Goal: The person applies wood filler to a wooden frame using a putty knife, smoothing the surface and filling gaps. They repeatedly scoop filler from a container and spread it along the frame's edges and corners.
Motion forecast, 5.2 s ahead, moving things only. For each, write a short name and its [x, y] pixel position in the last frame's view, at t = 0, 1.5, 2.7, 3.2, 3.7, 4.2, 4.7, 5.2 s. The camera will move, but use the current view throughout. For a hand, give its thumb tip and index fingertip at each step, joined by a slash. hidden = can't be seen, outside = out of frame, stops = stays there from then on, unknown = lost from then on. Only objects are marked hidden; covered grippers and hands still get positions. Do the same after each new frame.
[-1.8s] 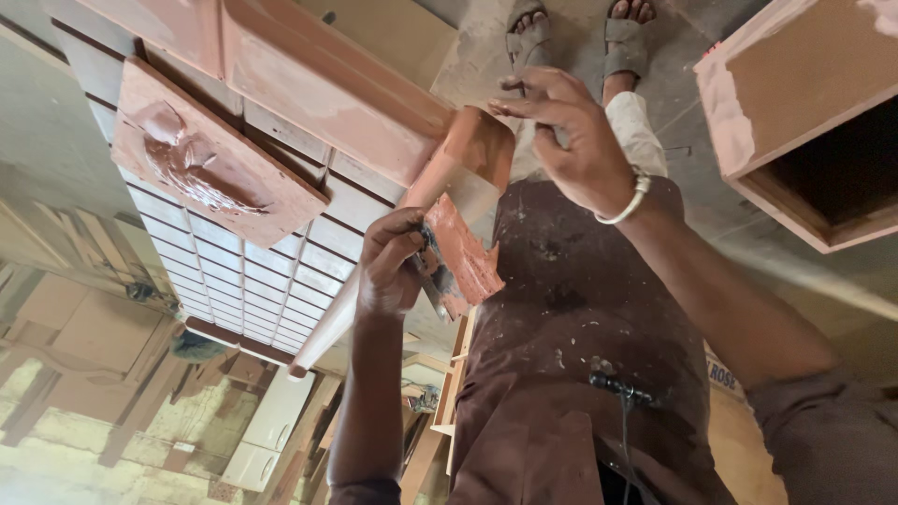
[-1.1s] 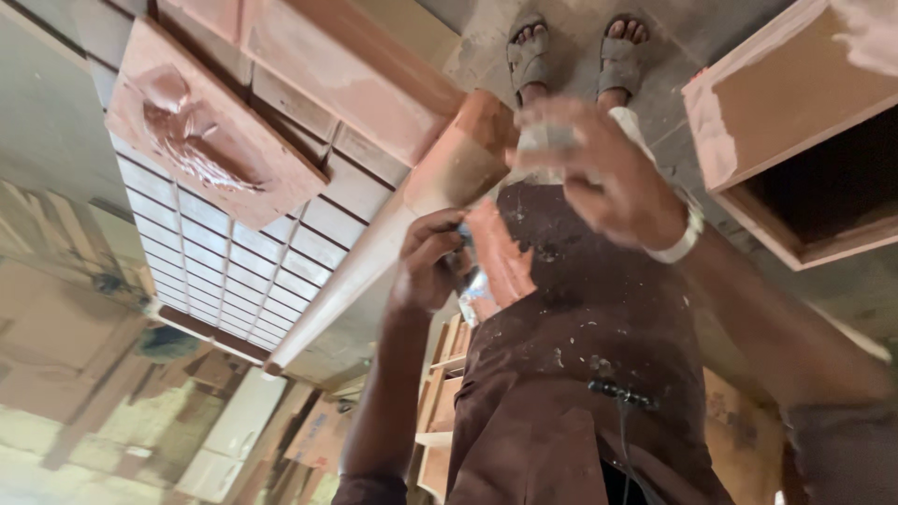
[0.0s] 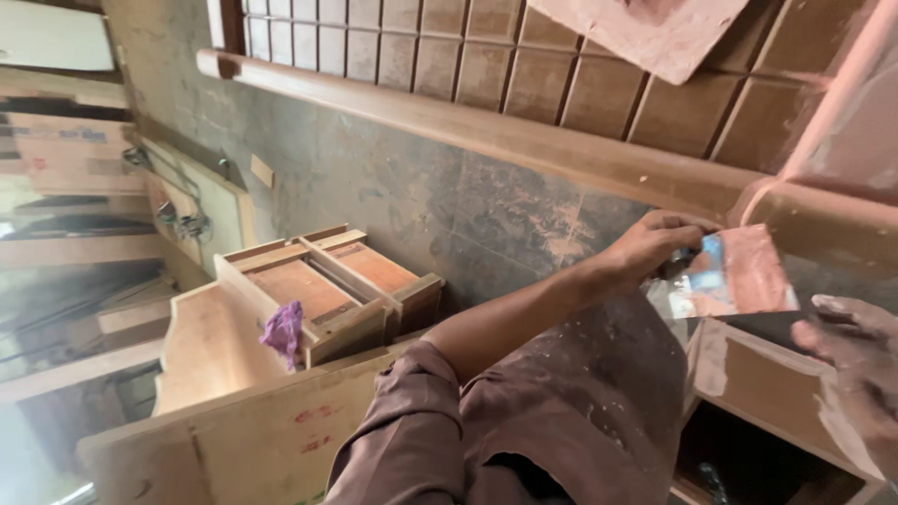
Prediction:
flat metal putty scraper with blue patch: [730, 274] [629, 291] [742, 286] [751, 279] [743, 267] [734, 273] [739, 268] [735, 259]
left hand: [699, 239]/[721, 240] [602, 262]/[624, 256] [729, 244]/[752, 243] [734, 239]/[760, 239] [719, 233]/[747, 230] [707, 237]/[734, 235] [709, 232]/[733, 229] [704, 224]/[729, 221]
right hand: [835, 365]/[802, 331] [754, 247]/[706, 213] [837, 352]/[833, 315] outside outside outside outside unknown

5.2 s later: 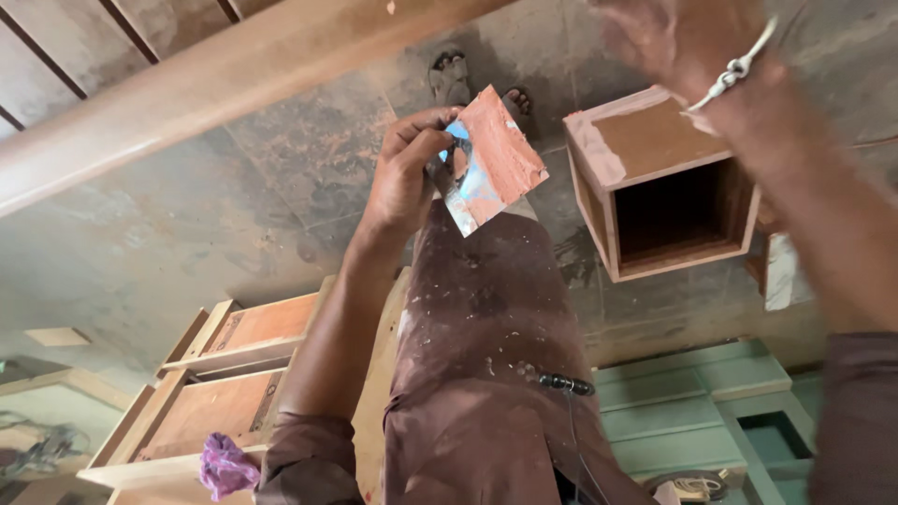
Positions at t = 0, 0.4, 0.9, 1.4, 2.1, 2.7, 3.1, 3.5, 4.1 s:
flat metal putty scraper with blue patch: [487, 160] [490, 167] [497, 176] [500, 153] [482, 167] [514, 165] [531, 174] [550, 181] [572, 196]
left hand: [445, 137]/[464, 123] [449, 143]/[469, 131] [474, 145]/[498, 130] [455, 123]/[474, 105] [437, 141]/[450, 125] [477, 137]/[497, 125] [493, 145]/[515, 134] [521, 144]/[542, 131] [554, 158]/[576, 152]

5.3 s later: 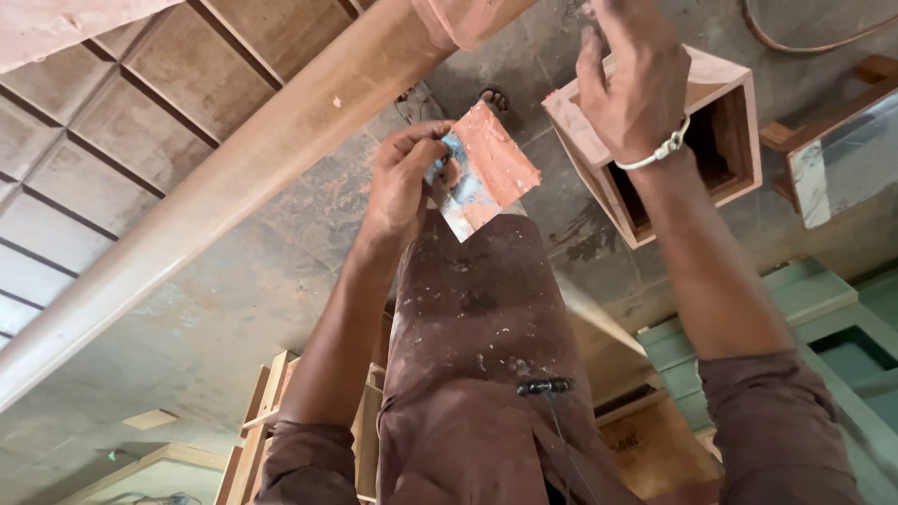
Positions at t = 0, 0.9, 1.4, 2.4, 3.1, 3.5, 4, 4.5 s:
flat metal putty scraper with blue patch: [480, 171] [511, 214] [509, 99] [492, 57] outside outside outside outside
left hand: [439, 143]/[456, 130] [491, 167]/[522, 157] [480, 52]/[505, 39] outside outside outside outside outside
right hand: [593, 34]/outside [568, 217]/[531, 165] [594, 224]/[534, 161] [589, 152]/outside outside outside outside outside

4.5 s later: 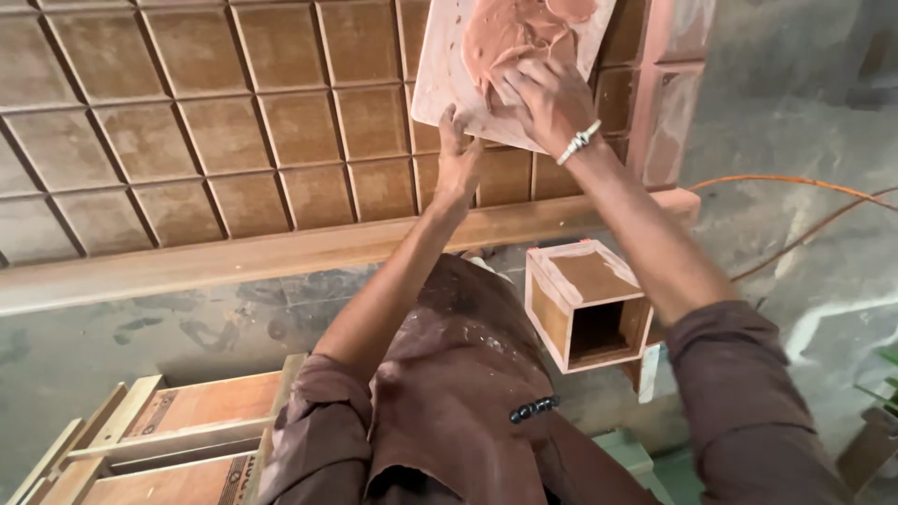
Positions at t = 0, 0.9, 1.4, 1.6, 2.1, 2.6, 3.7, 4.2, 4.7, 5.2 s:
flat metal putty scraper with blue patch: [508, 81] [502, 111] [513, 121] [569, 84] [522, 90] [512, 108] [671, 228] [646, 213] [684, 216] [655, 207]
left hand: [479, 143]/[452, 104] [477, 141]/[452, 104] [477, 139]/[454, 105] [482, 138]/[461, 102] [479, 134]/[456, 103] [461, 143]/[447, 102] [623, 199]/[653, 169] [634, 200]/[663, 171] [636, 199]/[666, 170] [628, 198]/[666, 171]
right hand: [513, 113]/[503, 94] [512, 121]/[503, 106] [531, 120]/[522, 101] [559, 111]/[555, 93] [526, 110]/[517, 91] [520, 107]/[519, 95] [662, 237]/[670, 235] [619, 238]/[646, 227] [667, 227]/[688, 224] [626, 224]/[657, 215]

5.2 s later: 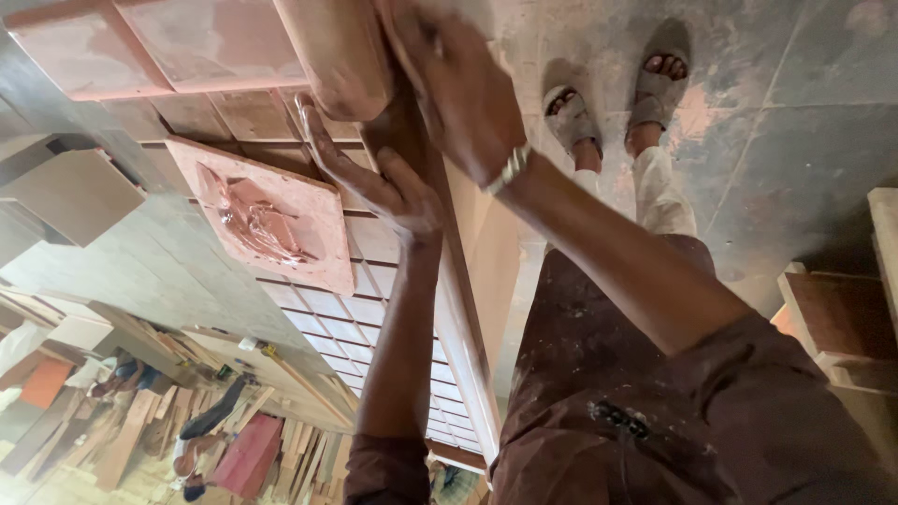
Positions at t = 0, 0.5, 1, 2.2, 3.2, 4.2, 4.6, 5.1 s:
flat metal putty scraper with blue patch: [396, 28] hidden hidden [439, 137] hidden hidden [443, 130] [442, 38]
left hand: [374, 150]/[305, 122] [377, 148]/[304, 107] [365, 139]/[295, 116] [364, 142]/[294, 95] [390, 124]/[321, 65] [383, 99]/[318, 33] [354, 57]/outside [391, 110]/[334, 32]
right hand: [442, 78]/[409, 23] [446, 47]/[404, 8] [424, 9]/outside [470, 160]/[453, 126] [476, 76]/[454, 44] [482, 33]/outside [469, 143]/[450, 106] [457, 86]/[448, 36]

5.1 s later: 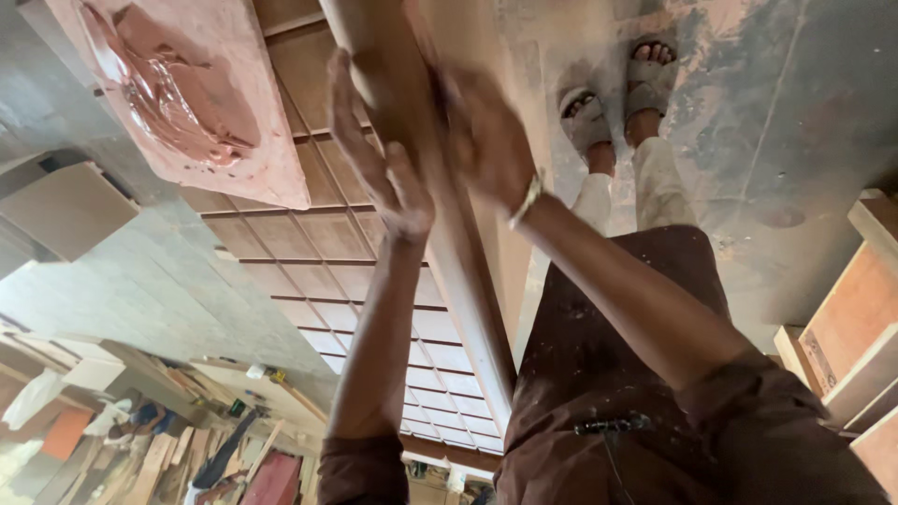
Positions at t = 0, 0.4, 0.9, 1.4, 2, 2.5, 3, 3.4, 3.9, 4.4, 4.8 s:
flat metal putty scraper with blue patch: [438, 77] [432, 61] [424, 39] [415, 15] [464, 175] [428, 106] outside [483, 175] [471, 76] [498, 117] [521, 153]
left hand: [388, 145]/[331, 78] [394, 122]/[327, 62] [400, 111]/[361, 38] [366, 101]/[316, 34] [317, 105]/outside [319, 43]/outside [331, 71]/outside [305, 46]/outside [358, 111]/[327, 20] [355, 106]/[329, 27] [331, 20]/outside
right hand: [457, 120]/[444, 75] [450, 52]/[421, 4] [500, 110]/[470, 74] [457, 55]/[422, 20] [495, 180]/[461, 161] [461, 153]/[438, 108] [444, 11]/outside [509, 177]/[467, 159] [493, 109]/[467, 63] [497, 75]/[443, 51] [533, 170]/[532, 160]

